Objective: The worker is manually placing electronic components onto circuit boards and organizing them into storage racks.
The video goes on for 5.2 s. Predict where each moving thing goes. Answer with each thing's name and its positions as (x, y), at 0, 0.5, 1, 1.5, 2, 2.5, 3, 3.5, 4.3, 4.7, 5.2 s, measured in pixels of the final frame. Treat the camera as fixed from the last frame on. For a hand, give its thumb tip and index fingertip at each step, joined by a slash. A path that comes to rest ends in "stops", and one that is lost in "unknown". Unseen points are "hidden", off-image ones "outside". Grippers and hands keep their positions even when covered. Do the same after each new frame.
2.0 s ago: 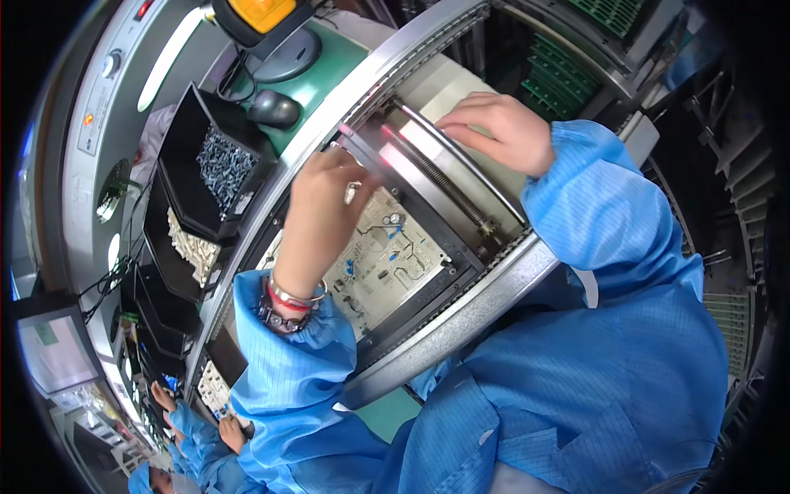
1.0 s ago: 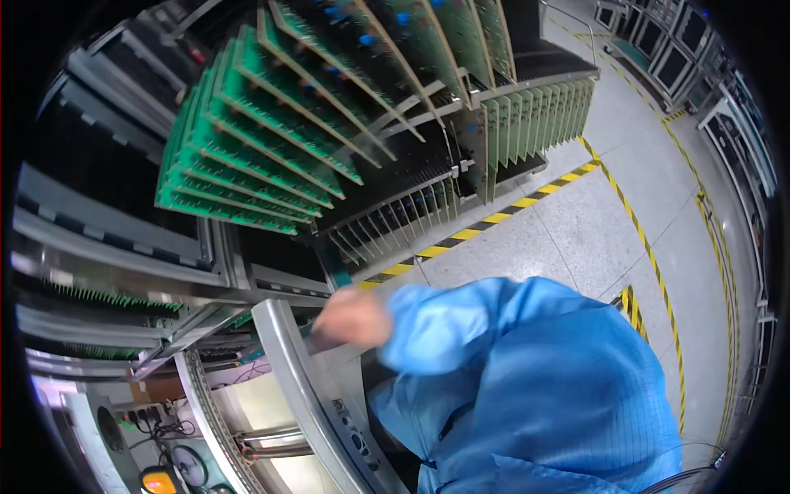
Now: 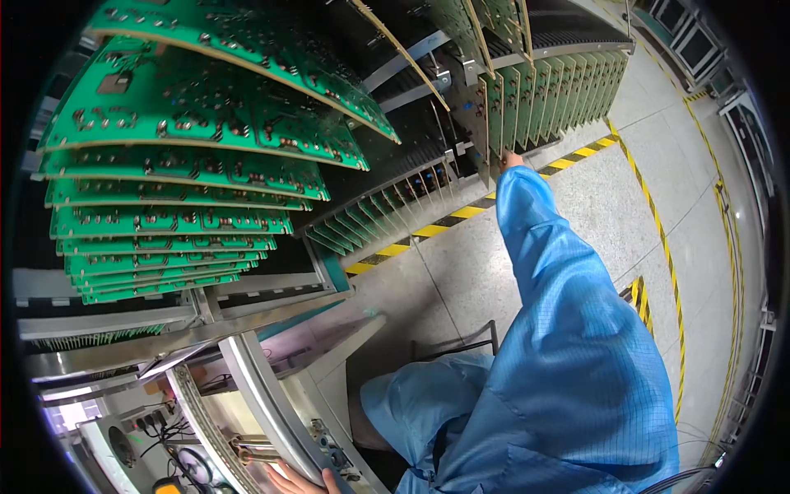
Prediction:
beige circuit board with blue capacitors: (470, 121) (534, 208) (415, 352) (266, 486) (272, 475) hidden hidden hidden outside outside outside
left hand: (327, 471)/(276, 468) (350, 493)/(302, 484) (421, 490)/(416, 474) (420, 454)/(419, 448) (412, 467)/(407, 455) (408, 483)/(395, 468) unknown
right hand: (484, 164)/(486, 158) (555, 241)/(555, 236) (517, 335)/(492, 340) (274, 466)/(270, 465) (289, 471)/(280, 467) unknown

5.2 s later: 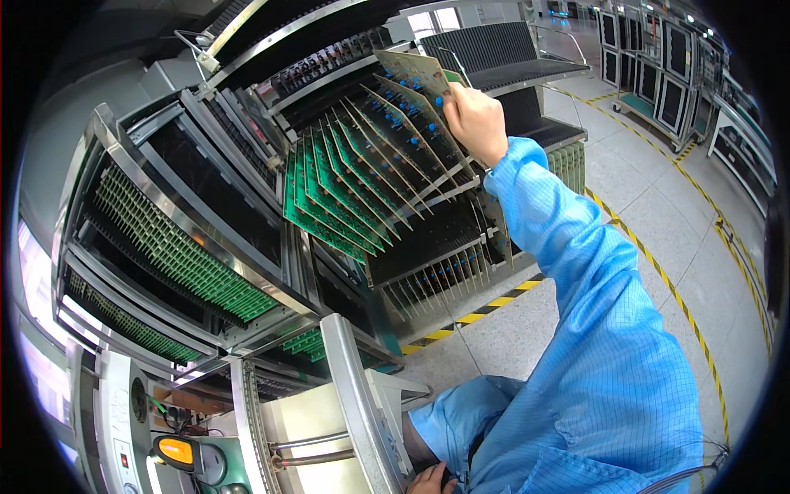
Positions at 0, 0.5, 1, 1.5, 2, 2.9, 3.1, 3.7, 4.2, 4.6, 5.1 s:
beige circuit board with blue capacitors: (420, 93) (423, 94) (465, 105) (465, 105) (446, 79) (451, 65) (486, 67) (590, 113) (501, 268) (449, 303) (430, 265)
left hand: (453, 481)/(444, 463) (452, 481)/(444, 463) (450, 481)/(442, 463) (442, 460)/(434, 444) (446, 460)/(439, 446) (460, 460)/(451, 449) (462, 461)/(453, 446) (463, 463)/(454, 446) stops
right hand: (446, 96)/(449, 93) (453, 104)/(454, 89) (477, 278)/(471, 270) (458, 277)/(450, 274) (440, 97)/(446, 72) (462, 54)/(468, 32) (514, 79)/(525, 54) (707, 220)/(702, 185) (669, 240)/(667, 198) (462, 313)/(457, 293) (429, 283)/(430, 265)

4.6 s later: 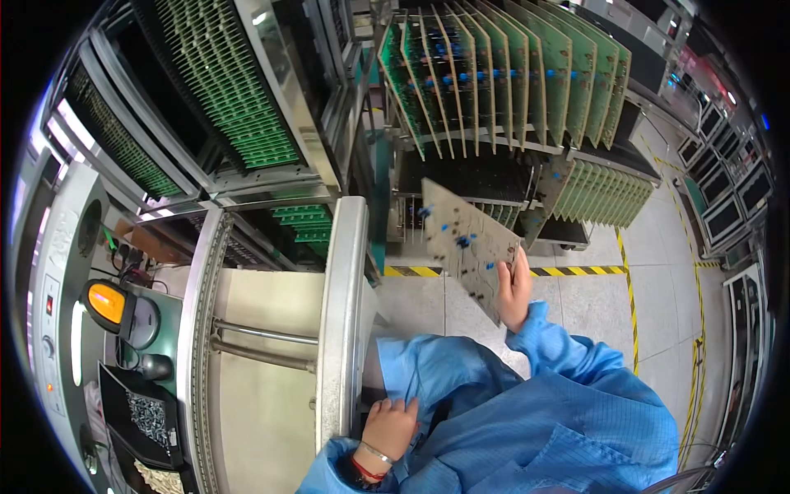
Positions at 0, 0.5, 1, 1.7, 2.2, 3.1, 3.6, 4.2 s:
beige circuit board with blue capacitors: (469, 247) (467, 200) (471, 195) (468, 191) (458, 183) (449, 167) (448, 174) (448, 174)
left hand: (417, 424)/(413, 402) (416, 428)/(411, 403) (416, 430)/(410, 405) (415, 431)/(409, 406) (415, 431)/(407, 407) (416, 432)/(408, 408) (411, 430)/(400, 403) (401, 427)/(393, 401)
right hand: (496, 264)/(501, 241) (474, 216)/(483, 199) (473, 213)/(482, 197) (469, 207)/(477, 194) (456, 195)/(466, 181) (442, 169)/(458, 151) (494, 232)/(498, 230) (546, 234)/(552, 233)

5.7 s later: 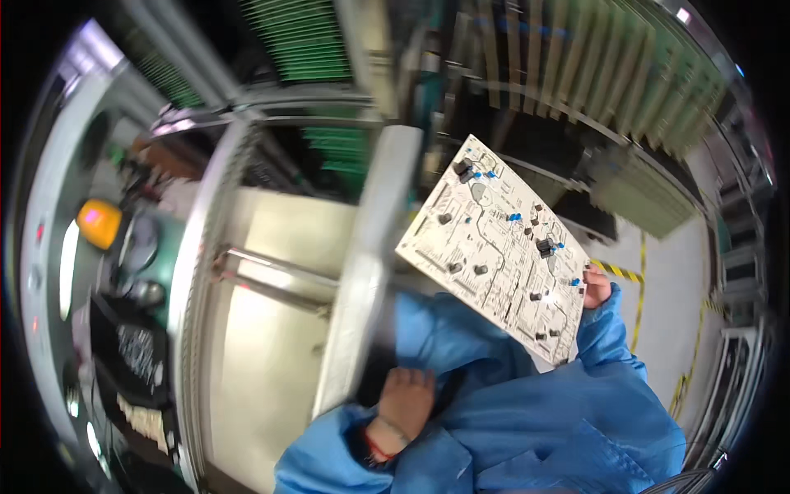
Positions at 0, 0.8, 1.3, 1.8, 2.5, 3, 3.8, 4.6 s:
beige circuit board with blue capacitors: (504, 253) (328, 203) (281, 201) (207, 315) (217, 317) (452, 286) (529, 169) (508, 146)
left hand: (432, 394)/(431, 380) (534, 286)/(523, 294) (474, 112)/(471, 120) (371, 384)/(370, 379) (417, 350)/(415, 350) (430, 381)/(425, 369) (414, 395)/(419, 378) (412, 396)/(416, 381)
right hand: (588, 276)/(573, 269) (473, 124)/(456, 130) (403, 153)/(380, 154) (314, 226)/(299, 234) (329, 224)/(319, 236) (568, 258)/(546, 249) (546, 202)/(545, 198) (513, 138)/(522, 144)

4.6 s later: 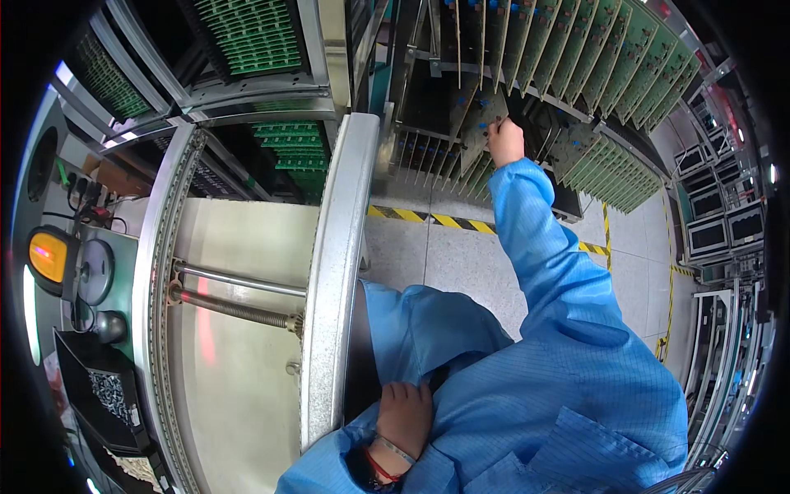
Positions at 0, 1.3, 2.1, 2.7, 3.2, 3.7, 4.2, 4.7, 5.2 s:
beige circuit board with blue capacitors: hidden (512, 188) (516, 189) (536, 246) (430, 235) (330, 319) (339, 308) (485, 236) (550, 172)
left hand: (420, 402)/(420, 385) (410, 404)/(409, 381) (406, 407)/(403, 368) (421, 409)/(421, 387) (462, 391)/(455, 390) (478, 332)/(472, 334) (505, 350)/(500, 352) (429, 398)/(430, 385) (415, 405)/(416, 381)
right hand: (489, 121)/(497, 127) (511, 198)/(512, 198) (522, 187)/(524, 185) (577, 263)/(572, 259) (573, 213)/(545, 201) (465, 196)/(451, 200) (477, 196)/(451, 198) (596, 239)/(579, 223) (584, 209)/(578, 202)

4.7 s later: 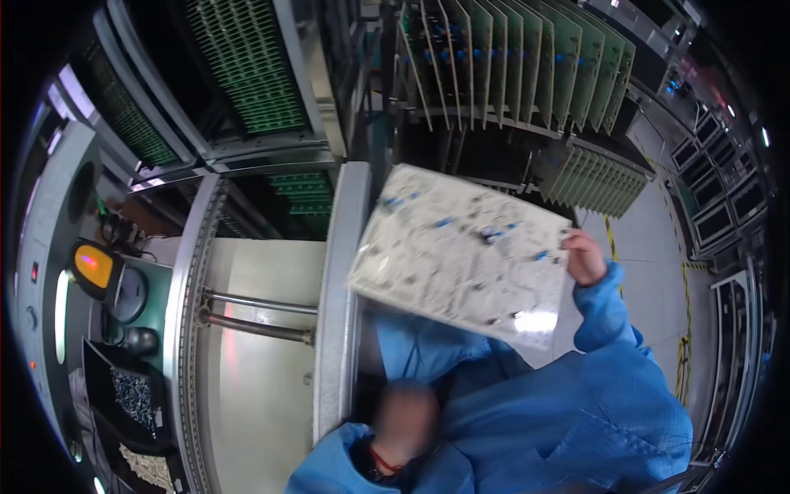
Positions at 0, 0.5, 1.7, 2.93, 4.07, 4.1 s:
beige circuit board with blue capacitors: (467, 257) (526, 191) (488, 173) hidden hidden hidden
left hand: (427, 405)/(428, 394) (416, 414)/(416, 391) (418, 411)/(421, 390) (353, 413)/(346, 420) (401, 327)/(402, 315) (414, 339)/(413, 327)
right hand: (569, 243)/(551, 232) (562, 219)/(557, 214) (502, 188)/(506, 190) (421, 156)/(426, 153) (267, 389)/(243, 394) (274, 421)/(250, 430)

